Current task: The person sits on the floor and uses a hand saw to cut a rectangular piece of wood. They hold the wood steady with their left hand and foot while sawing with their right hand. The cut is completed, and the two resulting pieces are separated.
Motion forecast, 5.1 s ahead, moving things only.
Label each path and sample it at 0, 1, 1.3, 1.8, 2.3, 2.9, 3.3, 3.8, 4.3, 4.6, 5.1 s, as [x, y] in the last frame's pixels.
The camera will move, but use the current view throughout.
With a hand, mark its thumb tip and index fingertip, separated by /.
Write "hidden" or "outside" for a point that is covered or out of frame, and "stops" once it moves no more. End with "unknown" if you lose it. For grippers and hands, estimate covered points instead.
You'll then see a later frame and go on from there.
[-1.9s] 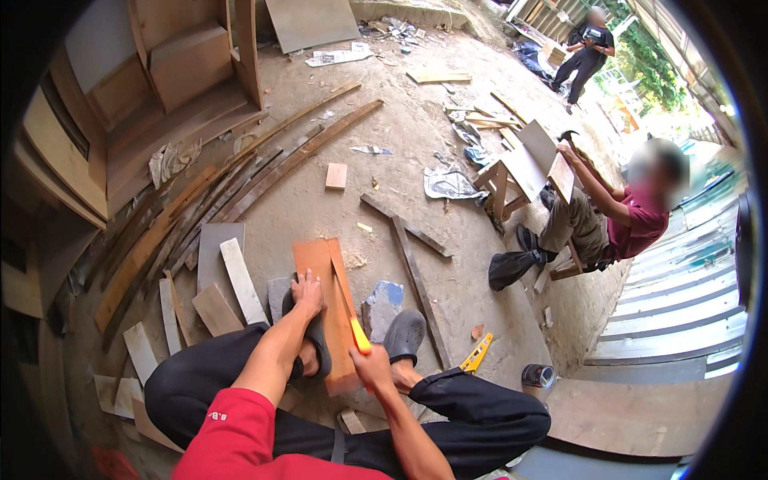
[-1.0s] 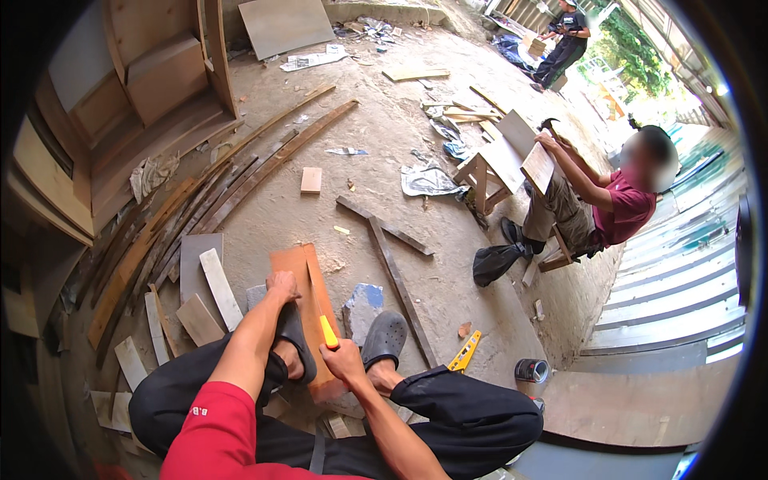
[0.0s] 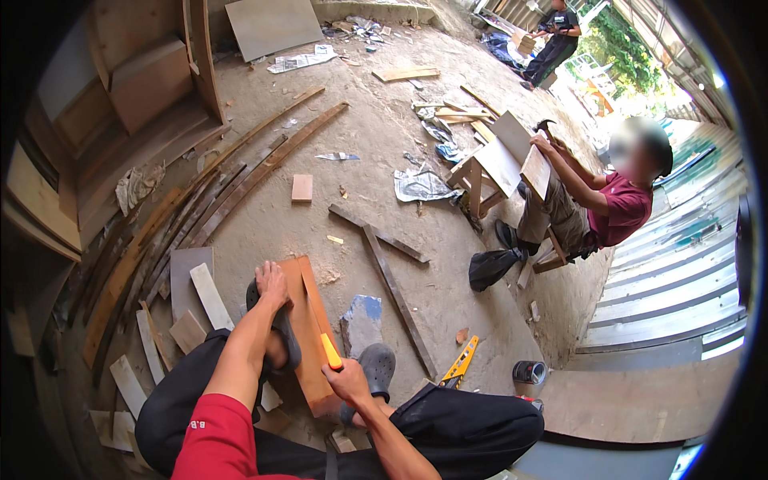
hand saw with orange-yellow handle: [320, 329] [330, 336] [340, 354] [330, 325] [342, 357] [329, 325] [328, 330] [336, 354] [323, 320] [319, 338] [329, 335]
left hand: [290, 307]/[277, 269] [288, 292]/[281, 276] [285, 292]/[279, 279] [288, 295]/[283, 281] [288, 294]/[284, 281] [289, 292]/[286, 281] [285, 292]/[281, 281] [286, 290]/[283, 280] [292, 314]/[287, 283] [290, 310]/[285, 290] [294, 318]/[292, 297]
right hand: [323, 366]/[330, 370] [337, 371]/[344, 382] [346, 389]/[352, 398] [335, 357]/[341, 370] [351, 398]/[355, 407] [331, 355]/[337, 368] [332, 366]/[339, 378] [340, 392]/[344, 399] [323, 351]/[330, 361] [321, 370]/[329, 378] [330, 368]/[338, 379]

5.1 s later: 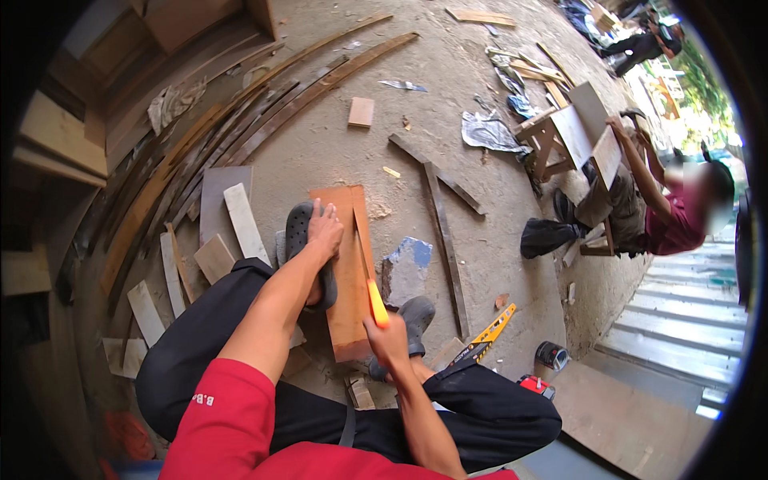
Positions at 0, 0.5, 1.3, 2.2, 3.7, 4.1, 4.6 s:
hand saw with orange-yellow handle: [371, 277] [379, 303] [373, 270] [377, 302] [377, 303] [376, 303] [371, 264]
left hand: [331, 251]/[333, 228] [330, 249]/[331, 225] [337, 251]/[338, 222] [331, 254]/[333, 225] [334, 245]/[334, 221] [337, 248]/[335, 236] [336, 272]/[334, 241]
right hand: [366, 315]/[372, 327] [378, 347]/[382, 357] [372, 307]/[377, 318] [377, 346]/[379, 355] [377, 342]/[380, 350] [371, 338]/[376, 347] [369, 297]/[372, 311]

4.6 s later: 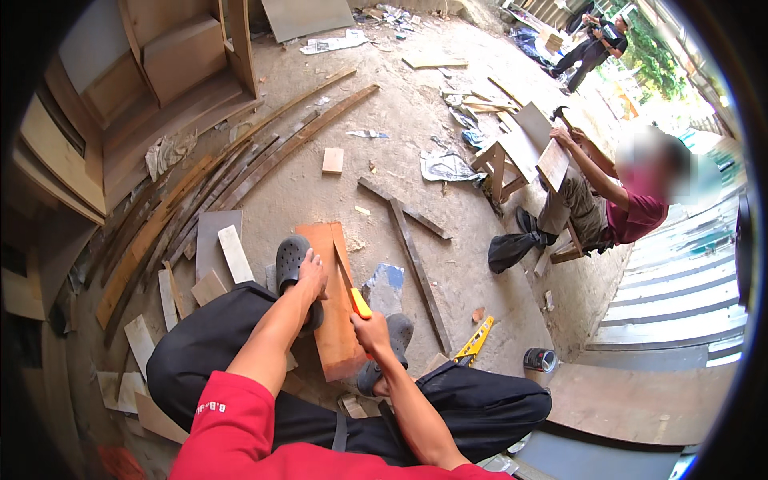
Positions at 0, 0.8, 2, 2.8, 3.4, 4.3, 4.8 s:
hand saw with orange-yellow handle: [353, 287] [348, 287] [354, 308] [360, 314] [353, 290] [364, 314] [359, 290]
left hand: [323, 302]/[320, 276] [320, 303]/[317, 277] [314, 298]/[315, 274] [318, 290]/[321, 261] [318, 299]/[322, 262] [321, 293]/[325, 260] [326, 289]/[331, 260]
right hand: [353, 315]/[357, 329] [346, 318]/[351, 330] [352, 340]/[359, 349] [361, 348]/[367, 361] [355, 321]/[359, 335] [366, 353]/[367, 360] [360, 319]/[362, 331]

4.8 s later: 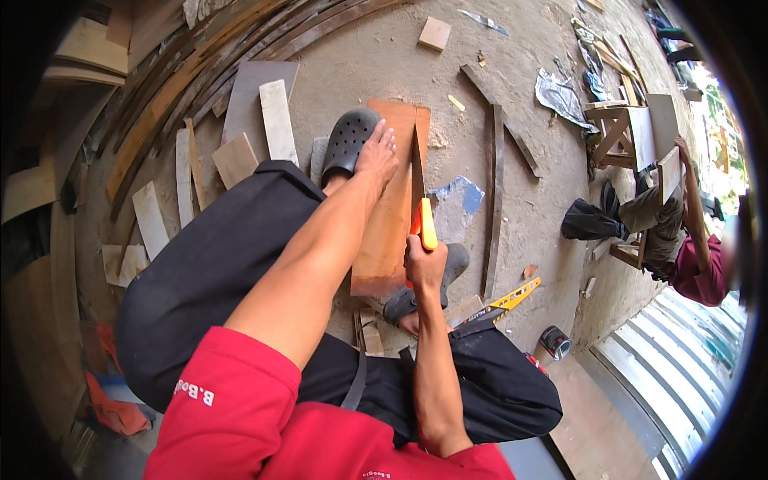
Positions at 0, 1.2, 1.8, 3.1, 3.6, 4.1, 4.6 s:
hand saw with orange-yellow handle: [421, 199] [413, 230] [417, 209] [413, 243] [411, 222] [415, 199] [399, 244]
left hand: [377, 181]/[392, 147] [367, 189]/[380, 144] [371, 188]/[387, 144] [372, 178]/[381, 144] [372, 192]/[384, 146] [369, 184]/[385, 141] [362, 189]/[376, 142]
right hand: [412, 236]/[410, 251] [401, 277]/[402, 290] [406, 251]/[407, 266] [401, 293]/[401, 304] [397, 268]/[400, 279] [402, 236]/[402, 250] [383, 291]/[386, 301]

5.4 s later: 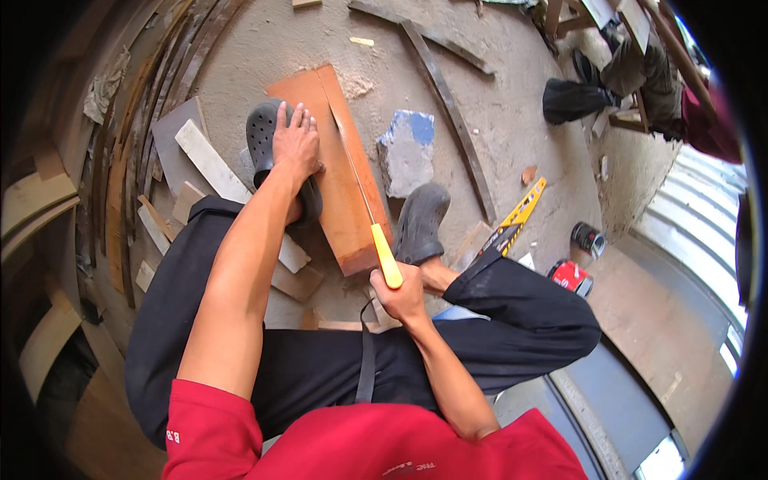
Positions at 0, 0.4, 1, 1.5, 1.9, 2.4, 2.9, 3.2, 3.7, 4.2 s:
hand saw with orange-yellow handle: [372, 218] [377, 213] [374, 197] [385, 233] [392, 234] [557, 263] [507, 205] [502, 212] [494, 208] [433, 213]
left hand: [319, 166]/[311, 116] [318, 162]/[313, 113] [320, 164]/[314, 116] [323, 171]/[315, 119] [318, 155]/[315, 120] [373, 149]/[331, 125] [344, 110]/[304, 97] [372, 131]/[336, 104] [367, 143]/[339, 108] [324, 166]/[316, 121]
right hand: [371, 269]/[376, 274] [376, 260]/[386, 270] [379, 255]/[388, 265] [391, 289]/[398, 298] [402, 289]/[409, 298] [550, 341]/[549, 351] [517, 274]/[520, 280] [516, 267]/[514, 269] [512, 253]/[508, 245] [457, 258]/[454, 251]

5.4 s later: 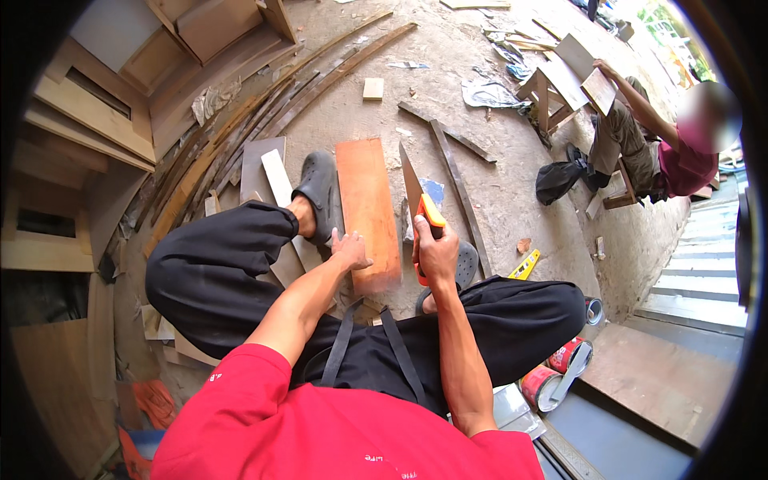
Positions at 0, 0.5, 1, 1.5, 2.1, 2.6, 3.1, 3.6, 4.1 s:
hand saw with orange-yellow handle: [420, 202] [428, 212] [419, 206] [412, 208] [408, 226] [400, 217] [390, 197] [390, 201] [385, 187]
left hand: [370, 262]/[358, 237] [360, 219]/[336, 204] [370, 152]/[361, 144] [368, 152]/[358, 145] [368, 178]/[358, 160] [359, 208]/[362, 162] [359, 206]/[363, 159] stops
right hand: [421, 216]/[419, 227] [432, 231]/[429, 235] [425, 239]/[426, 236] [418, 243]/[420, 238] [417, 263]/[419, 258] [408, 243]/[412, 245] [394, 213]/[400, 216] [397, 221]/[403, 224] [391, 209]/[395, 210]

